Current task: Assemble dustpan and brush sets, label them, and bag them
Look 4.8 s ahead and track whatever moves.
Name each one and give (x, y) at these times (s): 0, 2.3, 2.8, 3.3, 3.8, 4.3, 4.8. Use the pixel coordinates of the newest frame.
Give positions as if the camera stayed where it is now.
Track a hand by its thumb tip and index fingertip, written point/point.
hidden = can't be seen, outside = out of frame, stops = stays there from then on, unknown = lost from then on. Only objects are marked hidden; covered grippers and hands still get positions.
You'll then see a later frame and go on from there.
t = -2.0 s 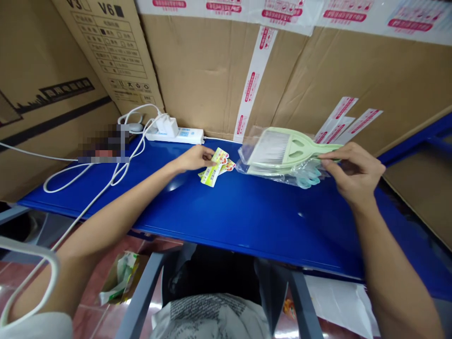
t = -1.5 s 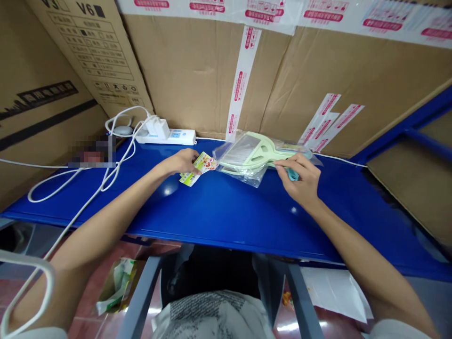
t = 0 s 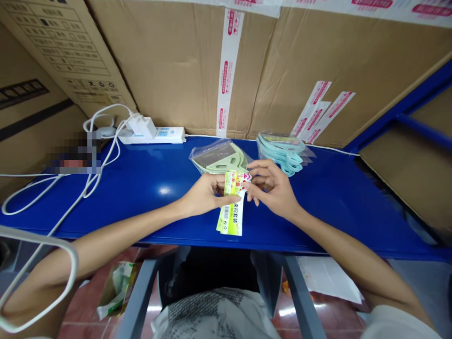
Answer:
yellow-green paper labels: (232, 203) (298, 217) stops
clear plastic bags: (215, 156) (215, 156) (215, 156) (215, 156) (220, 166) (222, 168) (222, 169)
green dustpan: (222, 160) (222, 160) (222, 160) (224, 163) (225, 168) (230, 169) (230, 169)
green dustpan: (222, 165) (222, 165) (222, 165) (224, 169) (225, 173) (230, 174) (229, 174)
green brush with grey bristles: (224, 157) (224, 157) (224, 157) (224, 161) (226, 165) (232, 166) (232, 166)
right hand: (241, 189)/(245, 172) (270, 168)/(265, 163) (268, 171)/(263, 168) (244, 187)/(243, 182) (250, 184)/(253, 185) (248, 186)/(248, 160) (252, 171)/(252, 163)

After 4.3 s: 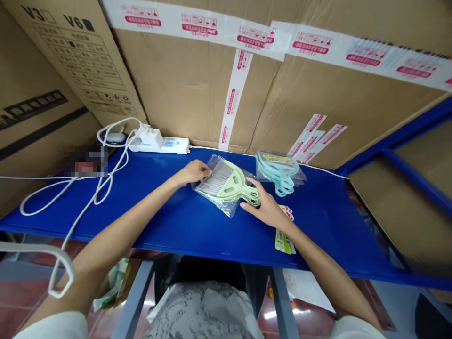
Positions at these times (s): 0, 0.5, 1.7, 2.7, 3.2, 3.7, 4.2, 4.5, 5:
clear plastic bags: (220, 184) (220, 185) (222, 180) (223, 178) (216, 189) (208, 183) (221, 173) (213, 173) (215, 168)
green dustpan: (227, 185) (227, 185) (230, 181) (231, 180) (226, 188) (225, 184) (231, 176) (224, 169) (216, 164)
green dustpan: (227, 189) (226, 189) (229, 186) (230, 185) (226, 192) (226, 190) (231, 185) (224, 178) (215, 172)
green brush with grey bristles: (230, 182) (229, 181) (233, 178) (235, 177) (228, 185) (226, 180) (234, 173) (229, 166) hidden
green brush with grey bristles: hidden hidden hidden hidden hidden hidden (236, 180) (230, 173) hidden
left hand: (212, 174)/(210, 177) (215, 178)/(212, 177) (214, 159)/(214, 164) (218, 161)/(213, 159) (218, 173)/(215, 164) (234, 218)/(241, 210) (221, 186)/(232, 188) (216, 175)/(222, 178) (202, 159)/(205, 155)
right hand: (242, 204)/(245, 179) (247, 192)/(248, 181) (254, 192)/(255, 177) (255, 191)/(257, 174) (251, 192)/(246, 176) (253, 192)/(250, 178) (263, 183)/(256, 173) (251, 182)/(252, 173) (240, 163)/(238, 167)

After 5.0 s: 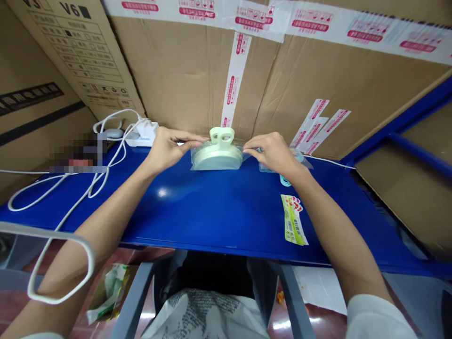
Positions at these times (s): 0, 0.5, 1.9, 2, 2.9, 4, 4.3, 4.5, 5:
clear plastic bags: (218, 156) (220, 154) (208, 217) (220, 191) (231, 180) (252, 184) (260, 195) (261, 189) (229, 172)
green dustpan: (219, 151) (221, 152) (221, 169) stops
green dustpan: (218, 159) (219, 161) (214, 193) stops
left hand: (204, 143)/(207, 139) (203, 134)/(198, 128) (188, 166)/(193, 106) (202, 162)/(216, 107) (213, 162)/(211, 153) (207, 141)/(218, 149) (219, 164)/(223, 151) (225, 175)/(228, 154) (213, 160)/(205, 141)
right hand: (244, 150)/(241, 154) (251, 141)/(247, 147) (273, 205)/(259, 203) (278, 177)/(270, 174) (252, 182)/(249, 171) (277, 172)/(276, 165) (274, 178)/(269, 182) (281, 176)/(272, 174) (262, 169)/(268, 140)

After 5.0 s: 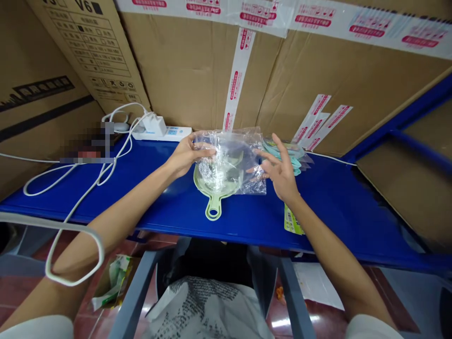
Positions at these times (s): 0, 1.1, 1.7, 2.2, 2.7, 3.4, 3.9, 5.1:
clear plastic bags: (232, 162) (159, 161) (153, 159) stops
green dustpan: (226, 158) (226, 158) (226, 158) (226, 158) (226, 158) (221, 152) stops
green brush with grey bristles: (226, 156) (226, 156) (226, 156) (226, 156) (226, 156) (221, 151) (226, 148) (201, 179)
left hand: (216, 152)/(209, 134) (150, 148)/(148, 137) (174, 183)/(187, 160) (170, 178)/(183, 159) (211, 162)/(213, 156) (209, 160)/(214, 162) (217, 172)/(221, 159) (187, 130)/(190, 135)
right hand: (263, 161)/(270, 133) (251, 170)/(249, 163) (247, 175)/(240, 176) (246, 181)/(238, 183) (219, 205)/(216, 180) (232, 172)/(226, 169) (234, 170)/(227, 162) (197, 208)/(210, 195)

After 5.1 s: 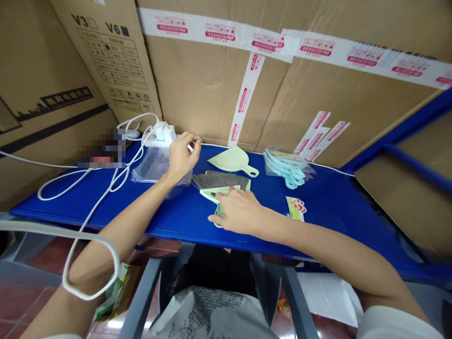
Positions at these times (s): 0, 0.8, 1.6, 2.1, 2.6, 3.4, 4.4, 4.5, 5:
green dustpan: (232, 160) (232, 160) (232, 160) (232, 160) (236, 159) (230, 179) (220, 163) (217, 160) (220, 154)
green dustpan: (227, 192) (227, 192) (227, 192) (227, 192) (227, 192) (234, 185) (222, 168) (219, 165) (220, 158)
green brush with grey bristles: (214, 188) (218, 190) (226, 190) (229, 180) (262, 152) hidden (252, 163) stops
green brush with grey bristles: (222, 188) (222, 188) (228, 194) (228, 186) (259, 156) hidden (248, 165) (247, 165) (251, 163)
left hand: (198, 141)/(201, 145) (196, 139)/(198, 144) (197, 143)/(200, 146) (200, 145)/(203, 149) (226, 180)/(228, 175) (213, 185)/(224, 189) (235, 190)/(229, 186) (231, 183)/(227, 180) (227, 176)/(227, 176)
right hand: (207, 215)/(219, 203) (213, 238)/(220, 206) (233, 244)/(226, 207) (241, 198)/(242, 197) (260, 173)/(259, 166) unknown

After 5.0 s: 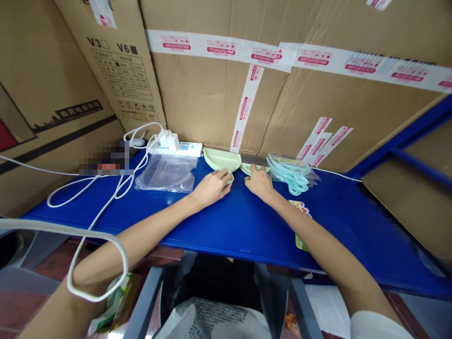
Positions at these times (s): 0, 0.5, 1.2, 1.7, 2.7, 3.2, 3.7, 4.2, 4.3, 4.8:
clear plastic bags: (166, 173) (166, 173) (166, 173) (166, 173) (167, 174) (168, 173) (171, 174) (177, 172) stops
left hand: (229, 182)/(229, 183) (217, 176)/(217, 174) (216, 177)/(214, 176) (220, 177)/(218, 180) (197, 168)/(183, 159) (180, 155)/(158, 153) (181, 162)/(157, 154) (186, 163)/(163, 157) (180, 161)/(161, 157) (178, 160)/(163, 157)
right hand: (250, 177)/(250, 169) (249, 176)/(247, 167) (248, 176)/(246, 170) (276, 168)/(278, 162) (288, 176)/(290, 168) (291, 175)/(293, 170) (293, 175)/(296, 169) (288, 176)/(296, 170) (288, 176)/(296, 170) (292, 178)/(295, 173)

